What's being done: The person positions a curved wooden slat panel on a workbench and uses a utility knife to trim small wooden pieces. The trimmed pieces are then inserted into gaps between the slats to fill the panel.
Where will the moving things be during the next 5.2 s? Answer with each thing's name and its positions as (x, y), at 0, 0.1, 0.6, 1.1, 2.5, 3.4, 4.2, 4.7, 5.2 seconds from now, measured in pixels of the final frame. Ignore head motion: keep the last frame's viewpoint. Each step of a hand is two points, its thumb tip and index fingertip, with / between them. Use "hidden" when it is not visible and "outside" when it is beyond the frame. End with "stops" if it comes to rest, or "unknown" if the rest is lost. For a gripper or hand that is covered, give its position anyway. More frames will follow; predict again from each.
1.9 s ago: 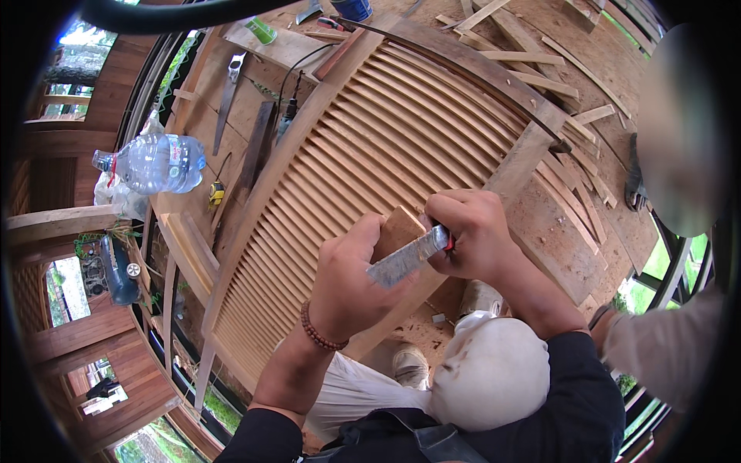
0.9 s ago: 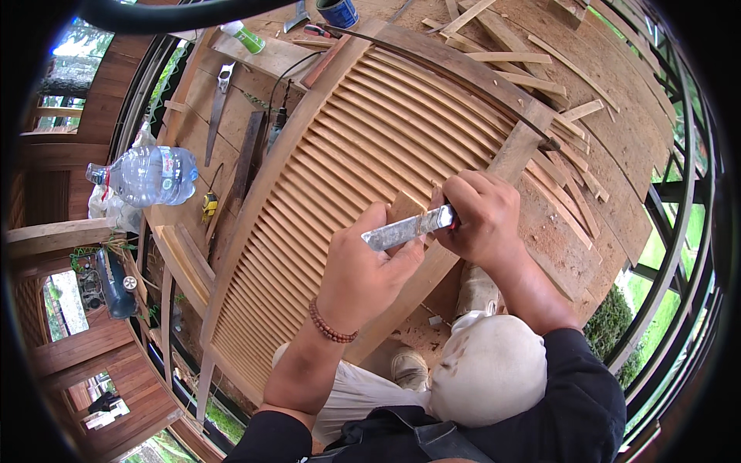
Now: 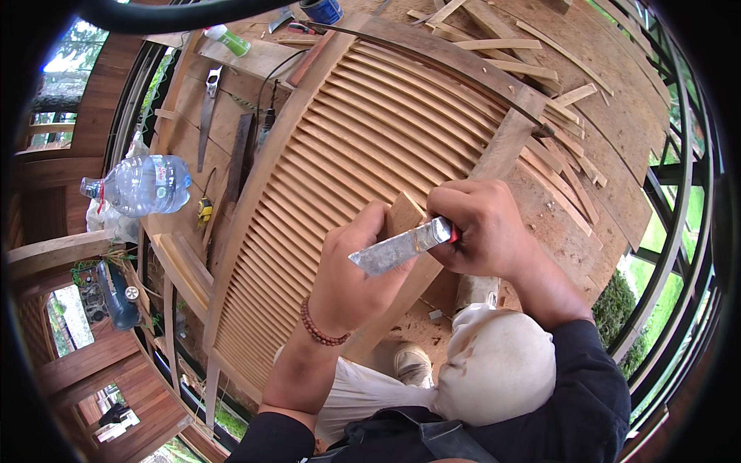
red-handled utility knife: (443, 230) (440, 231) (440, 223) (483, 155) (445, 231) (482, 159) (422, 232) (414, 242) (414, 242)
thin wooden slat: (390, 247) (388, 248) (390, 246) (393, 234) (388, 248) (394, 242) (361, 254) (354, 264) (356, 266)
left hand: (417, 245)/(397, 236) (416, 250)/(392, 242) (412, 246)/(393, 238) (418, 228)/(401, 234) (413, 239)/(407, 232) (425, 240)/(410, 238) (394, 249)/(380, 246) (390, 254)/(389, 240) (393, 257)/(386, 245)
right hand: (431, 233)/(447, 223) (428, 235)/(445, 226) (425, 225)/(438, 216) (470, 144)/(483, 151) (431, 242)/(449, 229) (471, 145)/(482, 154) (424, 240)/(422, 228) (425, 251)/(424, 230) (424, 250)/(422, 228)

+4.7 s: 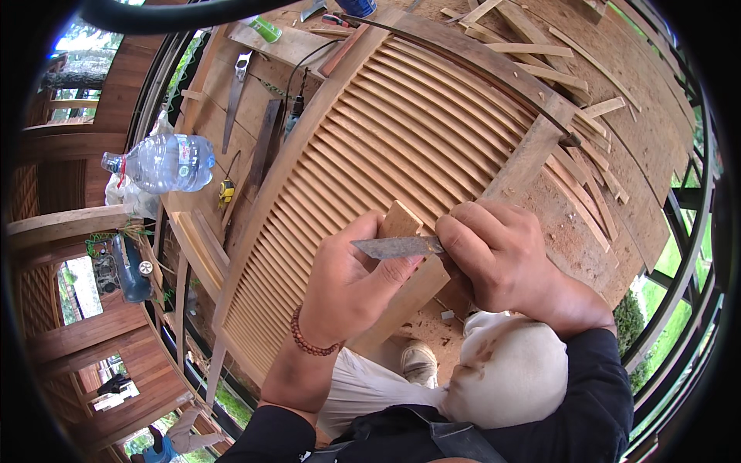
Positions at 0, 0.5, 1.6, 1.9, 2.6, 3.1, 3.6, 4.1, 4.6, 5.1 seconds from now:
red-handled utility knife: (438, 245) (438, 245) (402, 221) (407, 218) (435, 205) (438, 207) (468, 198) (457, 220) (449, 223) (449, 223)
thin wooden slat: (376, 262) (378, 264) (353, 275) (354, 274) (364, 277) (372, 278) (374, 274) (371, 249) (395, 164) (466, 79)
left hand: (413, 255)/(413, 242) (415, 258)/(409, 246) (398, 230)/(399, 225) (398, 227)/(400, 222) (405, 230)/(411, 236) (418, 235)/(422, 233) (387, 196)/(416, 205) (310, 154)/(353, 165) (297, 135)/(325, 127) (294, 200)/(262, 189)
right hand: (447, 255)/(448, 234) (446, 254)/(447, 233) (413, 231)/(416, 214) (412, 226)/(410, 217) (428, 219)/(437, 219) (438, 220)/(445, 221) (438, 209)/(446, 207) (440, 222)/(440, 214) (441, 208)/(425, 176) (473, 89)/(459, 76)

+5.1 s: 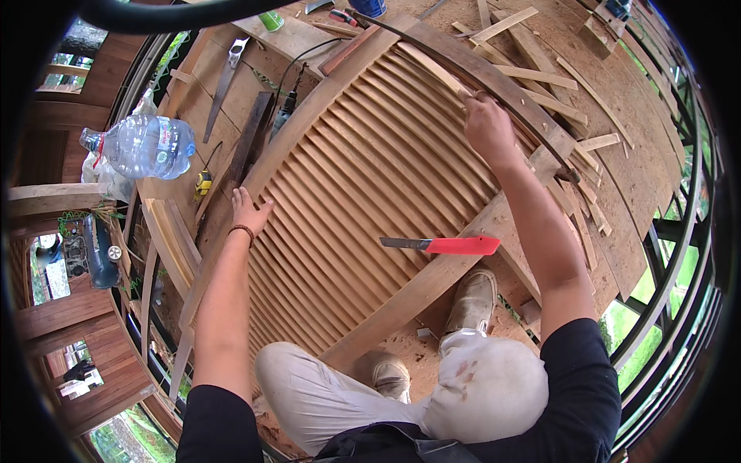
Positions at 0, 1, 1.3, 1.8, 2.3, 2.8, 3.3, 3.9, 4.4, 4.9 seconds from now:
thin wooden slat: (469, 98) (469, 98) (468, 99) (473, 97) (472, 96) (471, 94) (469, 94) (474, 97) (470, 110) (480, 146)
right hand: (475, 109)/(462, 94) (467, 108)/(460, 89) (466, 109)/(460, 90) (494, 126)/(488, 106) (495, 127)/(486, 106) (497, 128)/(488, 108) (498, 125)/(489, 104) (500, 131)/(493, 112) (508, 161)/(504, 141) (522, 209)/(520, 188)

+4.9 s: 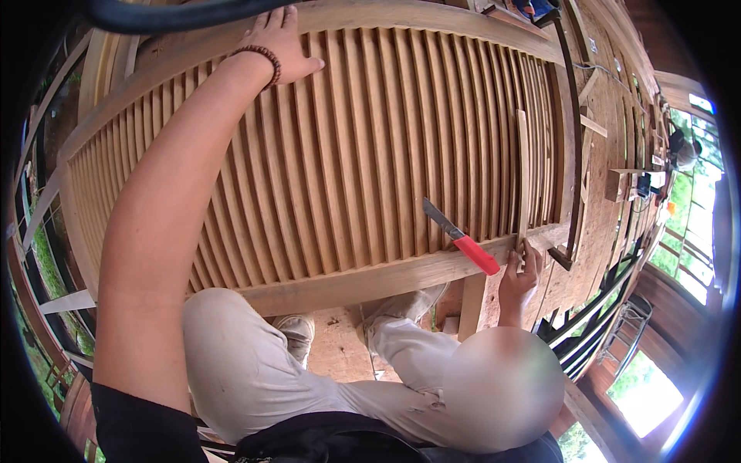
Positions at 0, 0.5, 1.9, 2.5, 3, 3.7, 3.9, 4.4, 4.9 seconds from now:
red-handled utility knife: (461, 238) (461, 238) (460, 238) (474, 248) (475, 292) (471, 285) stops
thin wooden slat: (522, 185) (518, 183) (484, 262) (424, 262) (395, 270) stops
left hand: (307, 60)/(287, 5) (313, 60)/(288, 5) (536, 195)/(534, 189) (464, 254)/(465, 245) (447, 262)/(453, 257) (440, 265)/(450, 261) stops
right hand: (516, 254)/(525, 239) (510, 253)/(522, 238) (458, 248)/(474, 232) (465, 255)/(482, 247) (461, 298)/(469, 287) (466, 281)/(467, 286) (466, 282)/(466, 288) (466, 280)/(466, 286) (466, 277)/(463, 283)

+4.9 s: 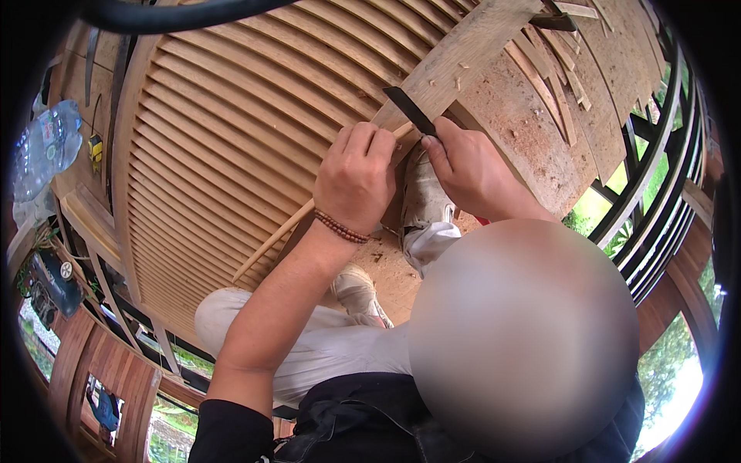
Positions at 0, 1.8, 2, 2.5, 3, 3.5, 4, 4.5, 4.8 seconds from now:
red-handled utility knife: (435, 138) (454, 119) (437, 154) (467, 150) (453, 146) (462, 156) (462, 145) (456, 131) (452, 127)
thin wooden slat: (316, 201) (318, 207) (320, 202) (334, 198) (333, 224) (339, 221) (339, 219) (339, 215) (341, 206)
left hand: (385, 151)/(387, 141) (389, 152)/(385, 143) (388, 143)/(383, 135) (413, 145)/(410, 123) (399, 158)/(412, 113) (408, 171)/(413, 117) (418, 178)/(418, 113) (413, 164)/(411, 118) (409, 156)/(404, 114)
right hand: (427, 139)/(440, 145) (440, 143)/(444, 135) (429, 136)/(429, 151) (461, 146)/(443, 145) (443, 154)/(424, 133) (449, 163)/(436, 147) (445, 173)/(436, 158) (443, 159)/(439, 160) (449, 153)/(453, 141)

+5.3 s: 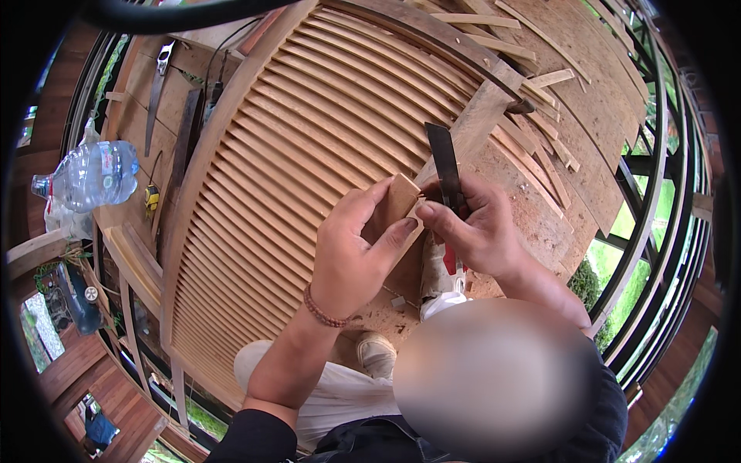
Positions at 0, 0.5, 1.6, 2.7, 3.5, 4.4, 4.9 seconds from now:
red-handled utility knife: (452, 199) (452, 196) (448, 222) (445, 217) (464, 204) (402, 229) (402, 229)
thin wooden slat: (370, 255) (363, 253) (375, 300) (371, 300) (368, 287) (288, 227) (390, 52)
left hand: (410, 224)/(389, 185) (393, 216)/(396, 191) (414, 231)/(424, 214) (427, 251)/(427, 216) (423, 239)/(406, 207) (198, 184)/(242, 180) (215, 179)/(186, 174)
right hand: (421, 205)/(423, 203) (424, 199)/(420, 182) (443, 228)/(427, 227) (435, 235)/(428, 233) (426, 221)/(425, 212) (365, 284)/(348, 241) (404, 69)/(400, 52)

